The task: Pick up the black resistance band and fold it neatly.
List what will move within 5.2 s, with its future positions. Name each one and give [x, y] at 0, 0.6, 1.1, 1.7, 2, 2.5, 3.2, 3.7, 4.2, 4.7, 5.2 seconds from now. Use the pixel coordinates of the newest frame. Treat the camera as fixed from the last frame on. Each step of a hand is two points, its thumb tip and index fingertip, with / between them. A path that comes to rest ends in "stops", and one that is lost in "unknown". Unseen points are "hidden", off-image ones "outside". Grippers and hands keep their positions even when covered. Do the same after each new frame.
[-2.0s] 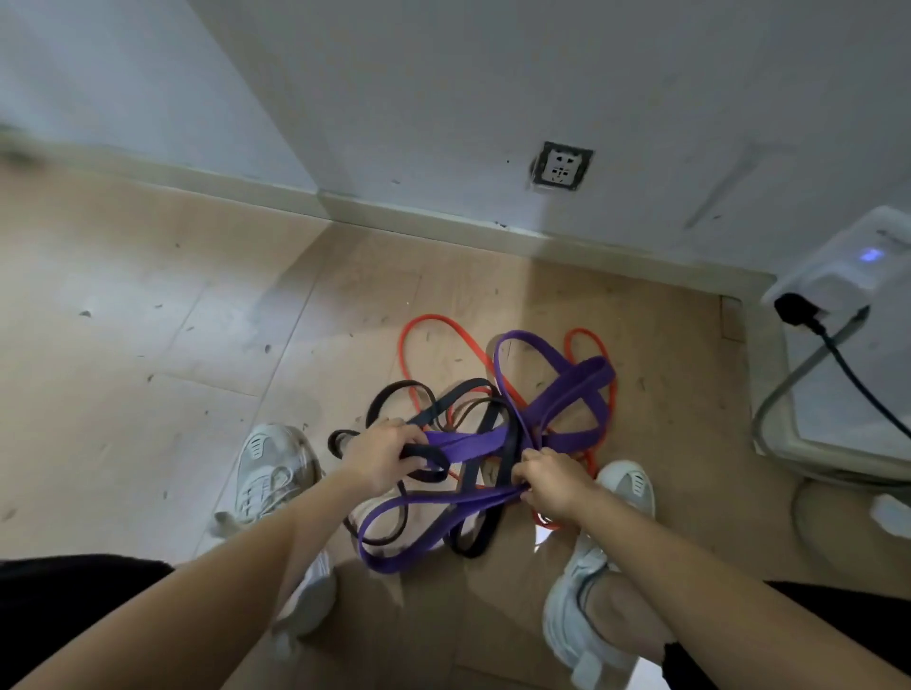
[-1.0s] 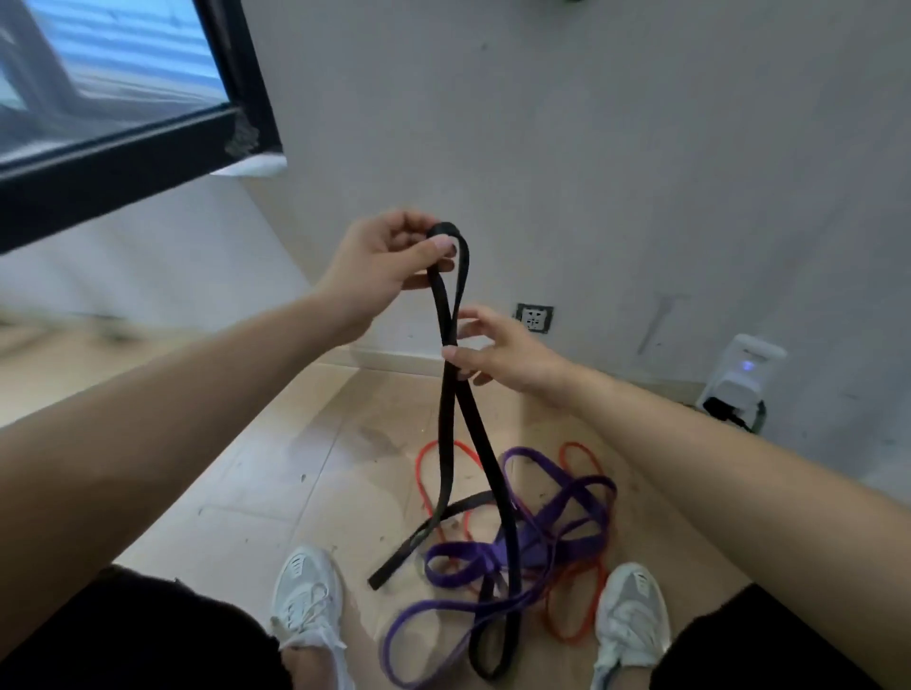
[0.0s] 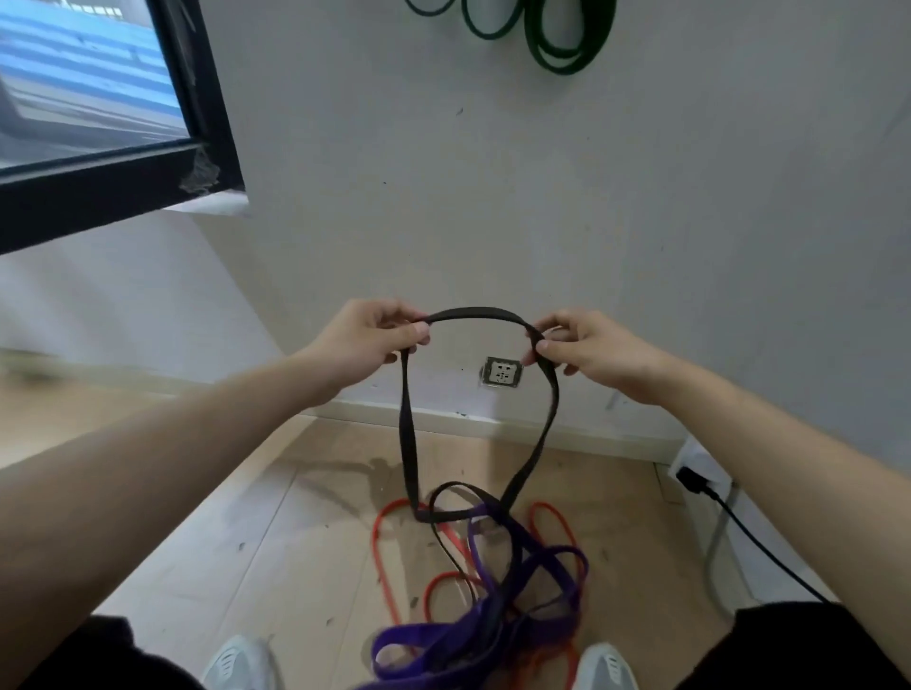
black resistance band: [544, 434] [537, 433] [523, 428] [459, 401] [460, 366] [513, 395] [528, 401] [509, 407] [506, 406] [527, 399] [501, 397]
left hand: [422, 327]/[430, 327] [459, 340]/[467, 349] [416, 292]/[425, 283] [429, 258]/[441, 249] [339, 198]/[361, 203] [299, 274]/[320, 281] [346, 329]/[356, 308] [475, 367]/[468, 366] [454, 311]/[456, 316] [432, 309]/[440, 306] [424, 315]/[431, 296]
right hand: [539, 345]/[528, 341] [554, 330]/[553, 322] [515, 347]/[501, 354] [428, 367]/[424, 346] [446, 392]/[448, 383] [491, 333]/[483, 330] [503, 343]/[500, 337] [481, 355]/[474, 343] [477, 375]/[477, 365] [508, 321]/[507, 323] [501, 335]/[498, 319]

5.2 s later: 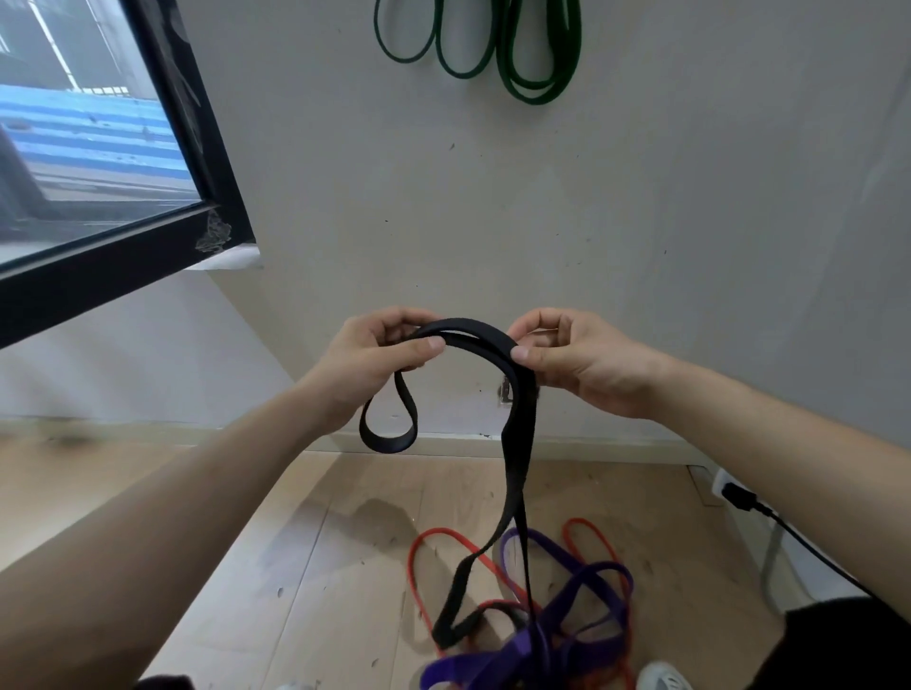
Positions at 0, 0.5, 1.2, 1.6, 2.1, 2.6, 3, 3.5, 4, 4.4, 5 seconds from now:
black resistance band: [522, 420] [519, 425] [521, 419] [558, 378] [530, 416] [549, 386] [567, 371] [558, 382] [552, 408] [525, 425] [550, 393]
left hand: [438, 347]/[443, 327] [497, 376]/[495, 334] [473, 320]/[469, 298] [460, 314]/[457, 300] [502, 315]/[503, 307] [412, 303]/[419, 302] [416, 306]/[424, 304] [432, 339]/[433, 321] [516, 389]/[511, 375] [513, 332]/[511, 333] [413, 297]/[417, 306]
right hand: [515, 358]/[511, 343] [501, 363]/[500, 334] [498, 401]/[498, 383] [538, 292]/[531, 266] [504, 390]/[494, 359] [531, 349]/[528, 333] [554, 295]/[556, 312] [551, 318]/[553, 313] [535, 316]/[531, 306] [530, 384]/[511, 375] [532, 367]/[528, 343]

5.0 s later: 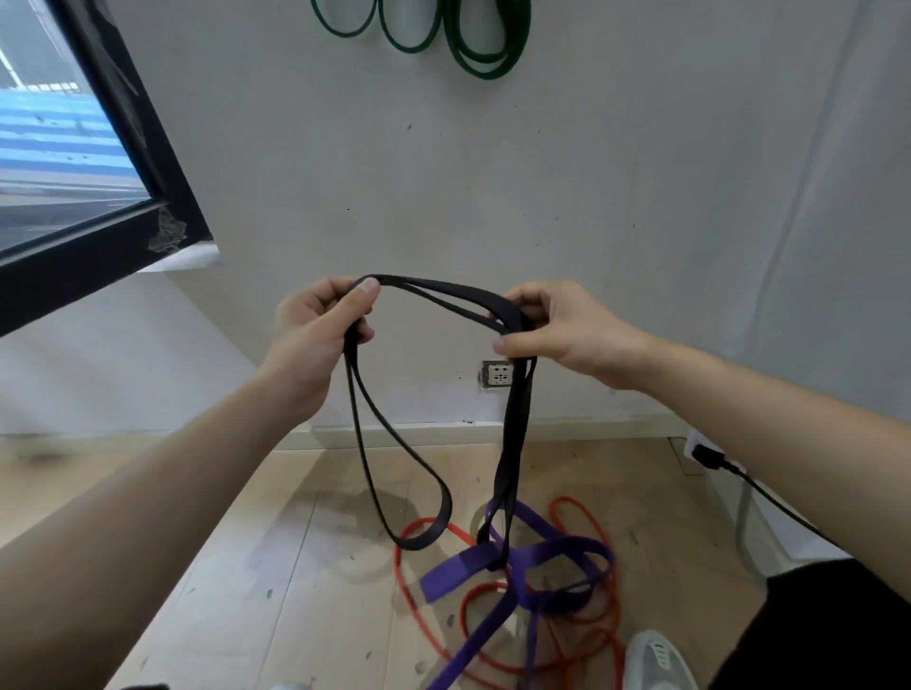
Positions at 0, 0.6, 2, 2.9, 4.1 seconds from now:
black resistance band: [518, 377] [515, 357] [500, 407] [406, 450] [394, 502]
purple resistance band: [520, 572] [520, 572] [520, 572] [511, 610] [524, 579]
left hand: [371, 286]/[376, 295] [446, 352]/[445, 330] [460, 354]/[457, 349] [381, 412]/[380, 402] [373, 445]/[368, 441]
right hand: [499, 352]/[493, 327] [494, 314]/[481, 290] [475, 373]/[464, 363] [467, 592]/[455, 554] [536, 533]/[560, 529]

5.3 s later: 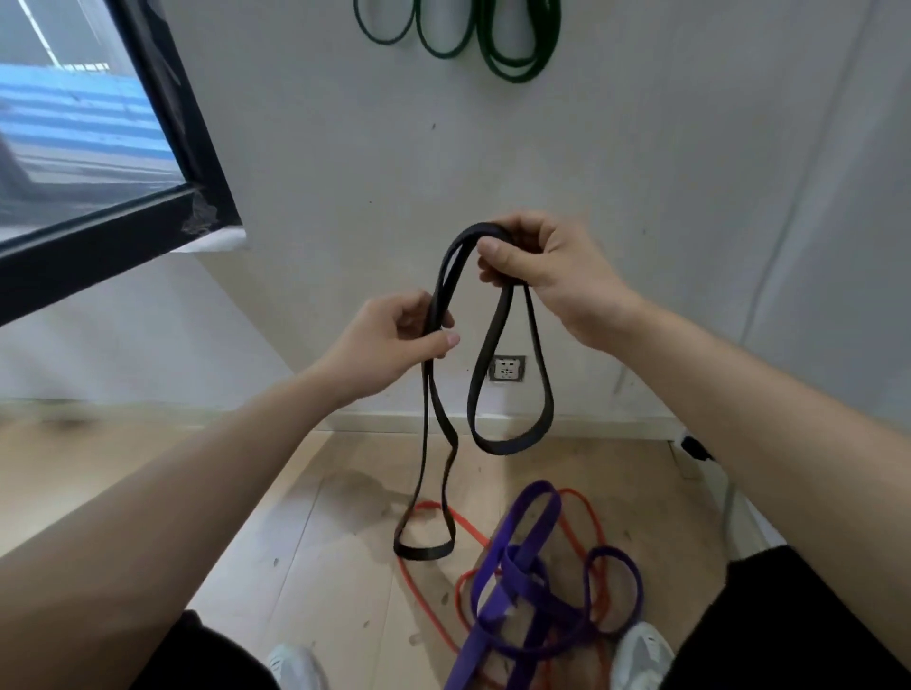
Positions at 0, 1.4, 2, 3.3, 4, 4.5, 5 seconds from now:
black resistance band: [441, 306] [506, 367] [493, 401] [443, 398] [484, 366] [489, 323] [471, 388]
left hand: [455, 339]/[450, 328] [485, 315]/[482, 291] [505, 356]/[495, 309] [495, 375]/[499, 364] [500, 400]/[506, 379] [496, 344]/[497, 328] [502, 346]/[505, 339]
right hand: [481, 248]/[474, 243] [500, 336]/[492, 313] [510, 306]/[493, 287] [573, 359]/[550, 318] [529, 329]/[518, 326] [615, 301]/[600, 302] [508, 372]/[490, 336]

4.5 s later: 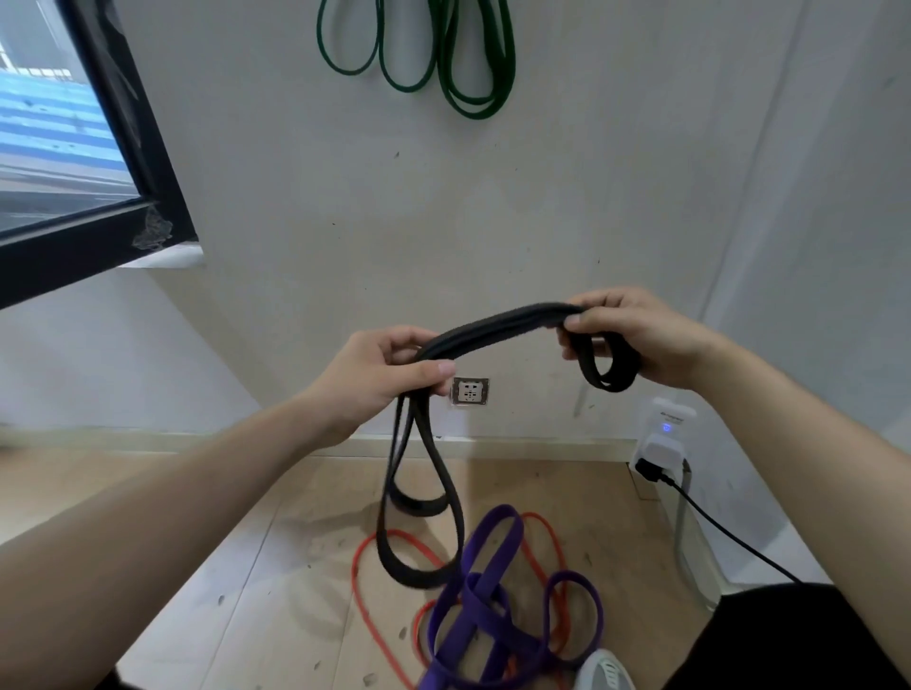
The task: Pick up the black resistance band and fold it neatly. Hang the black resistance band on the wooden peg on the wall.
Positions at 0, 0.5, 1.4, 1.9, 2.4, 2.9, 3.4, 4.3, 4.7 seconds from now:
black resistance band: [444, 349] [425, 413] [456, 336] [478, 270] outside outside outside outside [557, 84]
left hand: [450, 370]/[452, 353] [457, 371]/[459, 364] [448, 358]/[448, 340] [462, 312]/[464, 292] outside outside outside [544, 28]/[550, 3] [459, 376]/[465, 369]
right hand: [565, 329]/[551, 330] [461, 398]/[445, 361] [470, 341]/[463, 354] [542, 253]/[523, 267] [586, 32]/outside outside outside [619, 18]/outside [554, 344]/[550, 339]

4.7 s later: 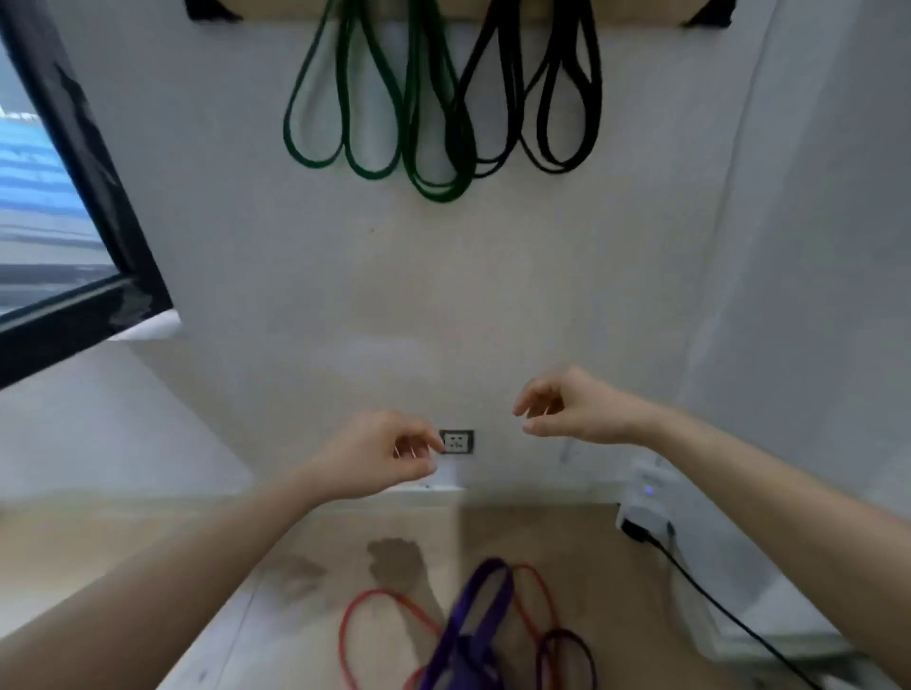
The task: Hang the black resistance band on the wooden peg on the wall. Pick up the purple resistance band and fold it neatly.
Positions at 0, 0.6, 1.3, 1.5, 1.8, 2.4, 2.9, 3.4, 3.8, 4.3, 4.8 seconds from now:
purple resistance band: [473, 647] outside [455, 684] outside outside [347, 658] [325, 668] [336, 654] [358, 576] [385, 563] [377, 568]
left hand: [433, 465]/[439, 455] outside [420, 660]/[407, 642] [399, 570]/[390, 558] [370, 455]/[373, 433] [342, 459]/[343, 443] [326, 433]/[333, 422] [362, 441]/[350, 408] [417, 498]/[412, 460] [408, 506]/[417, 482] [410, 494]/[406, 467]
right hand: [527, 426]/[524, 418] outside [496, 630]/[501, 605] [476, 525]/[486, 506] [444, 399]/[452, 391] [425, 451]/[429, 443] [392, 481]/[398, 448] [377, 456]/[359, 417] [405, 439]/[394, 416] [505, 376]/[490, 357] [530, 400]/[515, 380]

